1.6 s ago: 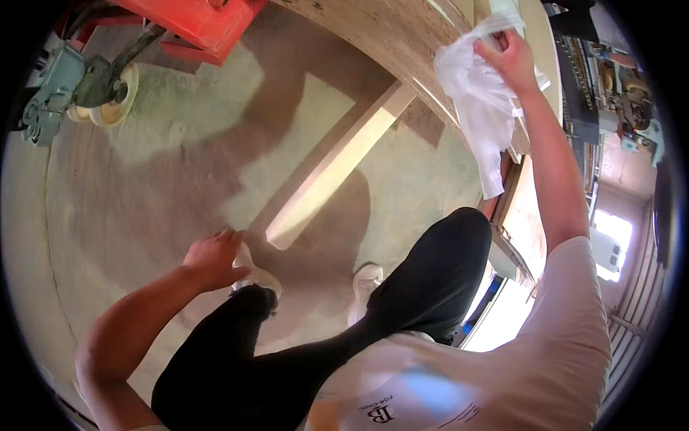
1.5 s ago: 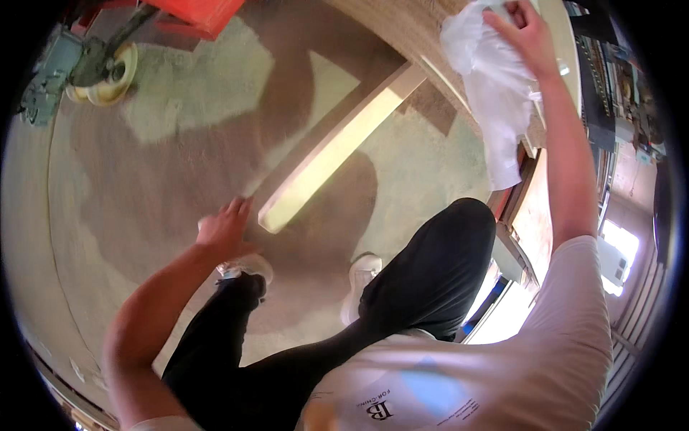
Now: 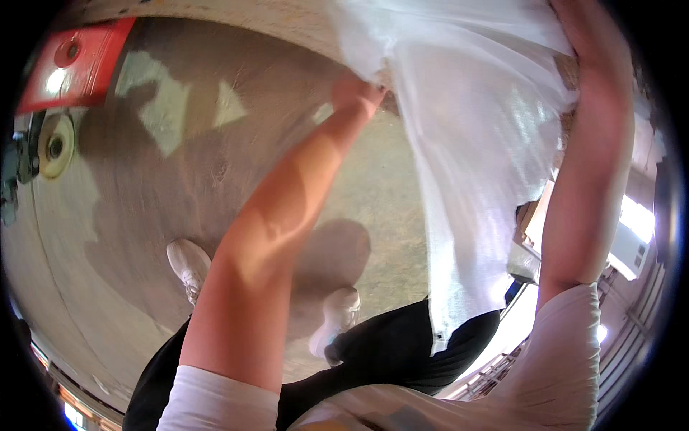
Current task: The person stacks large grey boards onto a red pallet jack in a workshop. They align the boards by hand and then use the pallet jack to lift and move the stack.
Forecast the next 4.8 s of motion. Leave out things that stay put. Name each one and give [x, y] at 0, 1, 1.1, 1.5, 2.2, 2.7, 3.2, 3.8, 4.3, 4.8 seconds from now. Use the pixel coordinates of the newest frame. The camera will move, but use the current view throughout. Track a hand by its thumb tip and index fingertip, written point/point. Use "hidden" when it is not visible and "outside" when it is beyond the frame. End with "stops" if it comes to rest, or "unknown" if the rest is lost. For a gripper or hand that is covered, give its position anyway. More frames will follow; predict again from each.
white plastic film: [474, 140] [465, 109] [458, 132] [350, 93] [340, 88] [368, 122] [341, 124] stops
orange-red wooden batten: hidden [518, 195] [518, 195] [518, 195] [520, 160] [441, 179] [355, 211] [105, 259] [72, 286] [22, 246]
red pallet jack: [59, 97] [59, 97] [59, 97] [59, 97] [59, 97] [59, 97] [59, 97] [59, 97] [59, 97] [36, 92]
left hand: [383, 81]/[360, 58] [574, 147]/[630, 111] [570, 121]/[615, 83] [484, 61]/[533, 26] [523, 88]/[529, 4] [480, 133]/[533, 98] [259, 225]/[256, 190] [81, 284]/[70, 270] [96, 275]/[84, 263] [39, 241]/[32, 236]

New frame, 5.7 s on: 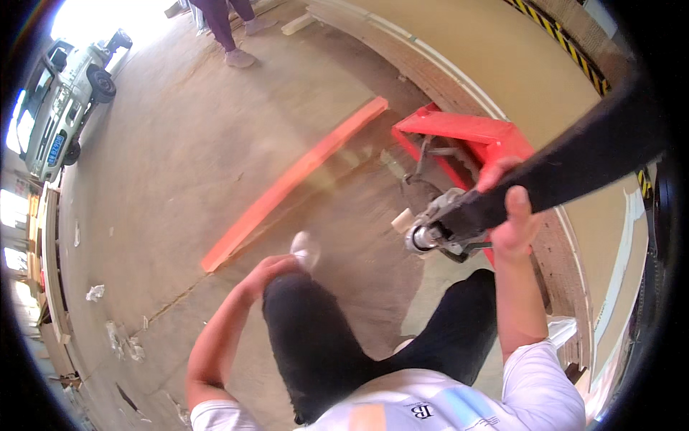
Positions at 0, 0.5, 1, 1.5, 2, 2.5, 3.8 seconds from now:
orange-red wooden batten: [293, 175] [310, 181] [342, 121] [354, 112] [391, 96] [402, 94] [401, 84]
red pallet jack: [458, 183] [461, 179] [468, 185] [471, 188] [474, 200] [470, 203] [465, 190]
left hand: [293, 269]/[301, 267] [228, 274]/[218, 255] [297, 172]/[295, 156] [323, 161]/[317, 144] [386, 114]/[378, 104] [412, 97]/[406, 96] [329, 232]/[335, 231]
right hand: [514, 192]/[502, 162] [567, 244]/[551, 216] [600, 273]/[570, 241] unknown

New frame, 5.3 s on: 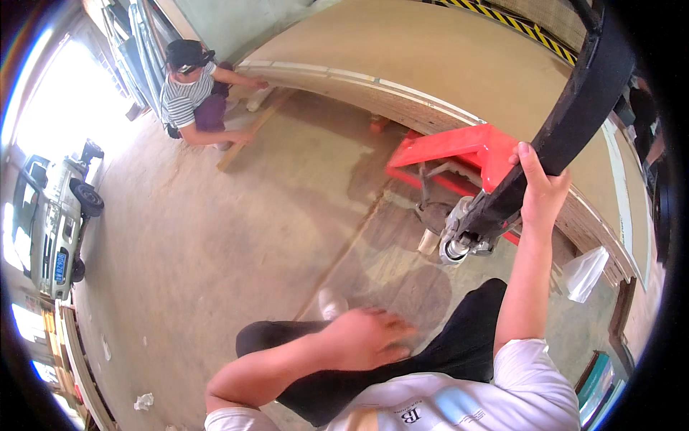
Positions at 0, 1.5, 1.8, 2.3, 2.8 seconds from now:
red pallet jack: [463, 183] [449, 181] [449, 181] [450, 182] [472, 184]
right hand: [522, 143]/[523, 141] [537, 144]/[537, 146] [535, 143]/[536, 144] [533, 145]/[534, 146] [515, 148]/[519, 151]

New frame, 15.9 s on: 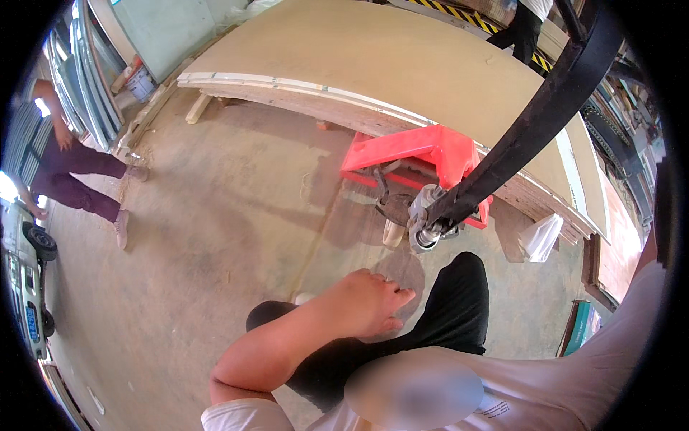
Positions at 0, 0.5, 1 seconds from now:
left hand: [391, 325]/[406, 294] [379, 303]/[392, 279] [401, 292]/[400, 283]

